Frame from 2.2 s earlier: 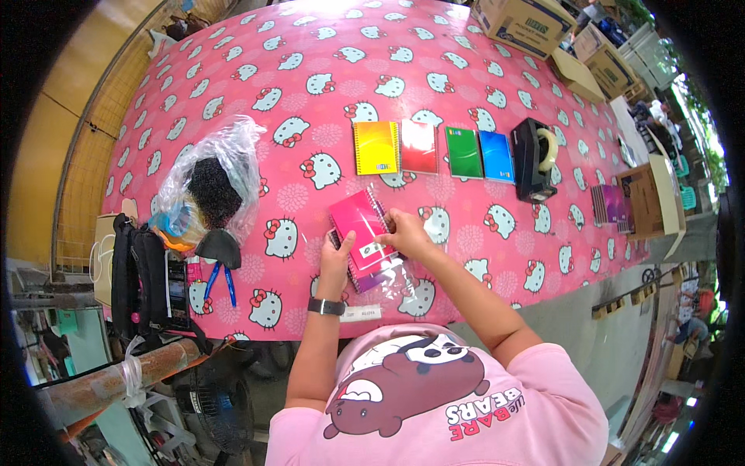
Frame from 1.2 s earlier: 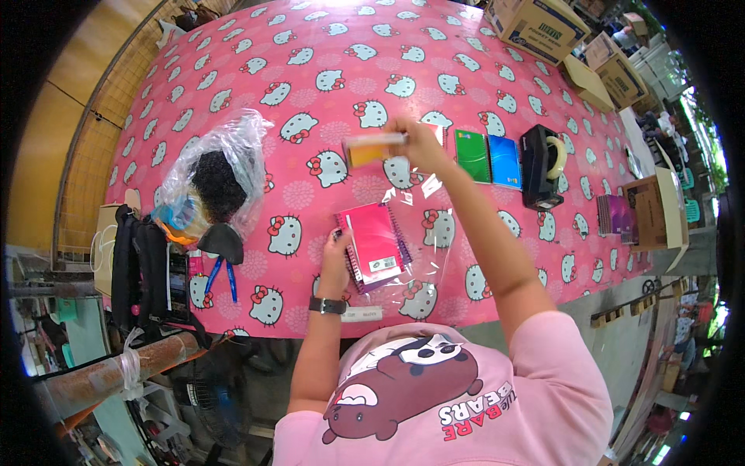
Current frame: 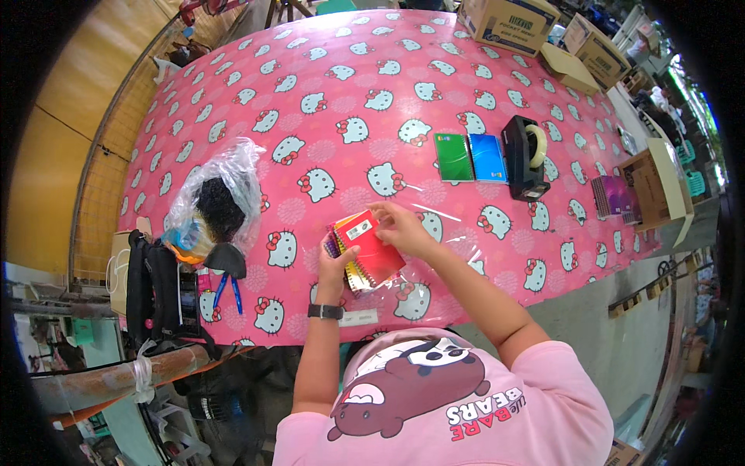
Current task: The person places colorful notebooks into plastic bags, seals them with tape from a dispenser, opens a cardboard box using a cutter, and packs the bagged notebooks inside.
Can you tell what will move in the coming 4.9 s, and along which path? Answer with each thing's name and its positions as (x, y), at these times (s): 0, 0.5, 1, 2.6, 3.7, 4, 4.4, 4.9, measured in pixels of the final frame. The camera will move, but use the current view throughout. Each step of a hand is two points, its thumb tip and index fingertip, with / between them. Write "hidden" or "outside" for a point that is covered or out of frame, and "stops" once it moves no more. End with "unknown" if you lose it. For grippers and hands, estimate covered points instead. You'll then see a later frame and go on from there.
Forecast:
stack of spiral notebooks: (365, 252) (363, 253) (360, 257) (364, 252) (386, 256) (386, 256) (375, 237) (372, 231)
green spiral notebook: (453, 157) (448, 155) (378, 157) hidden hidden hidden hidden hidden
blue spiral notebook: (487, 157) (487, 157) (487, 157) (366, 257) hidden hidden (385, 242) (389, 235)
clear plastic wrapping sheet: (410, 259) (410, 259) (410, 259) (410, 259) (410, 259) (410, 259) (407, 242) (408, 242)
left hand: (356, 245)/(341, 230) (351, 251)/(338, 233) (344, 255)/(335, 238) (354, 246)/(337, 226) (394, 276)/(368, 248) (396, 274)/(366, 250) (371, 224)/(365, 228) (366, 219)/(347, 230)
right hand: (371, 234)/(369, 208) (445, 156)/(464, 147) (399, 170)/(400, 161) (385, 244)/(388, 213) (397, 282)/(390, 234) (398, 276)/(388, 234) (439, 216)/(447, 204) (447, 234)/(446, 219)

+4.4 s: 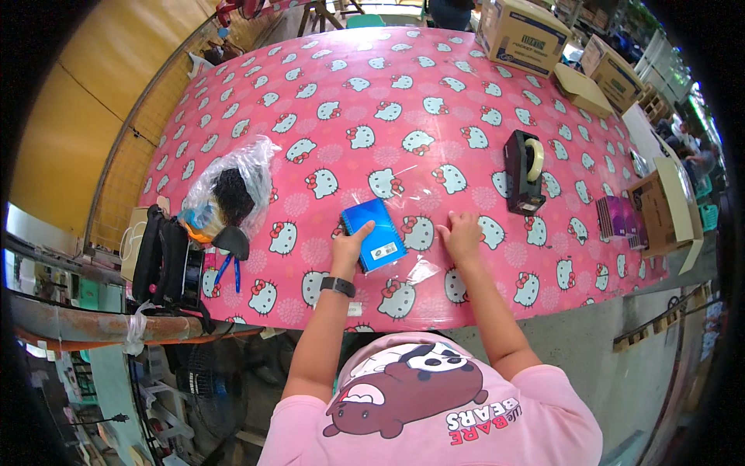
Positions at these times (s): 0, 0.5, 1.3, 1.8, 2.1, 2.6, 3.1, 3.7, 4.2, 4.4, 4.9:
stack of spiral notebooks: (372, 234) (372, 229) (393, 227) (404, 230) (404, 229) (409, 231) (400, 231) (400, 230) (401, 228) (405, 230) (412, 232)
blue spiral notebook: (375, 233) (382, 229) (395, 227) (404, 226) (402, 224) (404, 225) (398, 221) (399, 223) (398, 220) (400, 221) (402, 214)
left hand: (369, 220)/(365, 225) (366, 216)/(350, 226) (393, 240)/(362, 220) (380, 230)/(379, 221) (382, 230)/(380, 222) (388, 234)/(386, 222) (384, 233)/(383, 225) (354, 239)/(342, 228) (392, 250)/(355, 208) (367, 212)/(349, 177) (369, 183)/(367, 170)
right hand: (438, 222)/(446, 211) (441, 238)/(443, 225) (412, 222)/(417, 206) (415, 229)/(434, 212) (409, 225)/(437, 210) (410, 224)/(438, 204) (403, 228)/(418, 199) (402, 226)/(405, 200) (388, 230)/(393, 204) (394, 228)/(398, 205) (403, 231)/(411, 210)

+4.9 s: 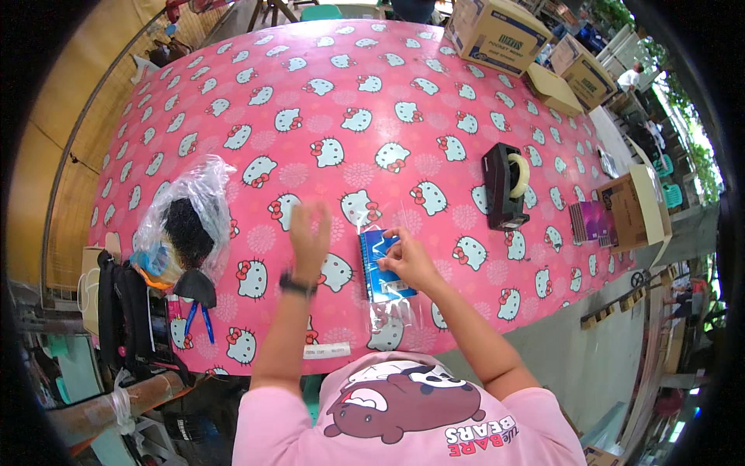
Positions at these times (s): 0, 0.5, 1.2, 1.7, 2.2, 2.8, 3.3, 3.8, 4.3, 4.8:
stack of spiral notebooks: (388, 263) (384, 268) (374, 264) (378, 264) (381, 263) (385, 262) (380, 259) (387, 270) (389, 287) (392, 290)
clear plastic wrapping sheet: (390, 274) (385, 270) (380, 269) (385, 272) (386, 275) (386, 279) (385, 278) (398, 277) (402, 294) (406, 298)
left hand: (336, 214)/(331, 198) (372, 281)/(361, 243) (381, 282)/(382, 243) (380, 280)/(379, 242) unknown
right hand: (379, 264)/(384, 238) (390, 298)/(387, 234) (375, 293)/(386, 224) (517, 197)/(535, 192) (513, 221)/(521, 216) (380, 255)/(404, 236) (407, 286)/(416, 258) (397, 301)/(406, 240) (407, 308)/(416, 257) (408, 296)/(408, 265)

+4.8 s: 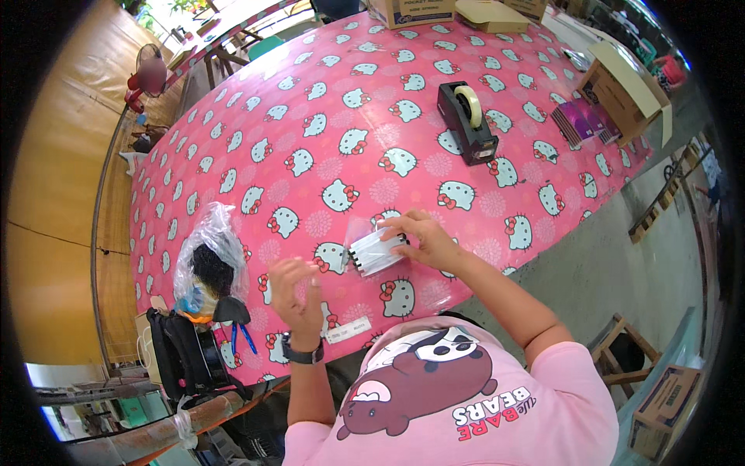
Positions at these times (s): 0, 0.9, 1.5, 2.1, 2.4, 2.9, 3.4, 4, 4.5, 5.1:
left hand: (335, 278)/(333, 267) (376, 295)/(387, 260) (377, 289)/(391, 256) (378, 296)/(393, 261) (380, 296)/(394, 257) (392, 270)/(389, 254) (387, 270)/(382, 249) (387, 273)/(382, 253) (390, 271)/(374, 235) (371, 245)/(344, 224)
right hand: (398, 252)/(383, 223) (388, 259)/(378, 207) (491, 132)/(500, 125) (396, 210)/(397, 194) (404, 239)/(403, 202) (394, 258)/(391, 237) (395, 282)/(381, 240) (405, 278)/(396, 225) (397, 263)/(381, 222) (380, 251)/(373, 222)

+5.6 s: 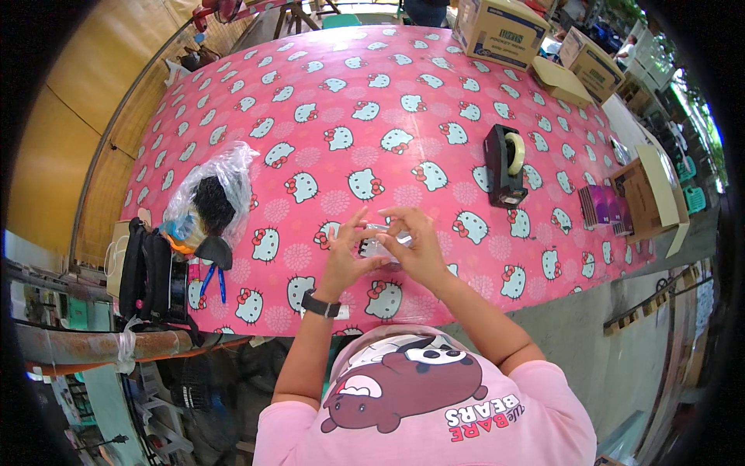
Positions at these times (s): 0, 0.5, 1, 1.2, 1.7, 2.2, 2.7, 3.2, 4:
stack of spiral notebooks: (382, 246) (388, 247) (385, 247) (391, 250) (385, 255) (382, 253) (386, 253) (388, 251) (425, 248)
clear plastic wrapping sheet: (382, 243) (388, 246) (385, 246) (391, 249) (385, 255) (382, 253) (386, 253) (388, 251) (425, 246)
left hand: (389, 262)/(362, 208) (390, 260)/(377, 222) (387, 242)/(369, 201) (388, 237)/(378, 203) (400, 291)/(392, 253) (398, 290)/(393, 250) (393, 293)/(394, 252) (393, 289)/(391, 239) (405, 263)/(367, 191)
right hand: (387, 235)/(392, 206) (398, 266)/(401, 240) (391, 251)/(399, 221) (391, 243)/(403, 212) (437, 207)/(439, 193) (521, 180)/(530, 177) (408, 218)/(404, 197) (395, 237)/(395, 229) (446, 262)/(463, 197)

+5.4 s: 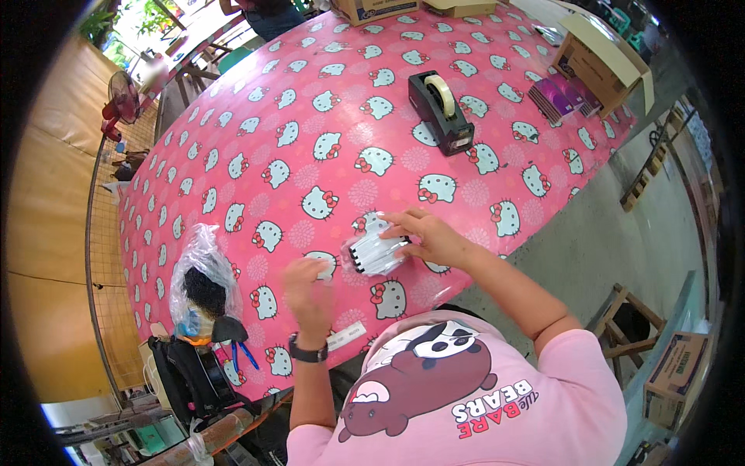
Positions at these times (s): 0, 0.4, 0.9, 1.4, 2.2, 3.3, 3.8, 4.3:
left hand: (340, 283)/(338, 264) (370, 287)/(380, 255) (365, 299)/(368, 263) (373, 297)/(390, 263) (379, 293)/(397, 258) (385, 265)/(379, 250) (386, 274)/(353, 215) (385, 271)/(384, 260)
right hand: (399, 255)/(379, 213) (397, 262)/(380, 205) (400, 264)/(376, 206) (442, 133)/(451, 113) (434, 164)/(436, 157) (407, 244)/(405, 216) (390, 245)/(371, 224) (402, 271)/(396, 249)

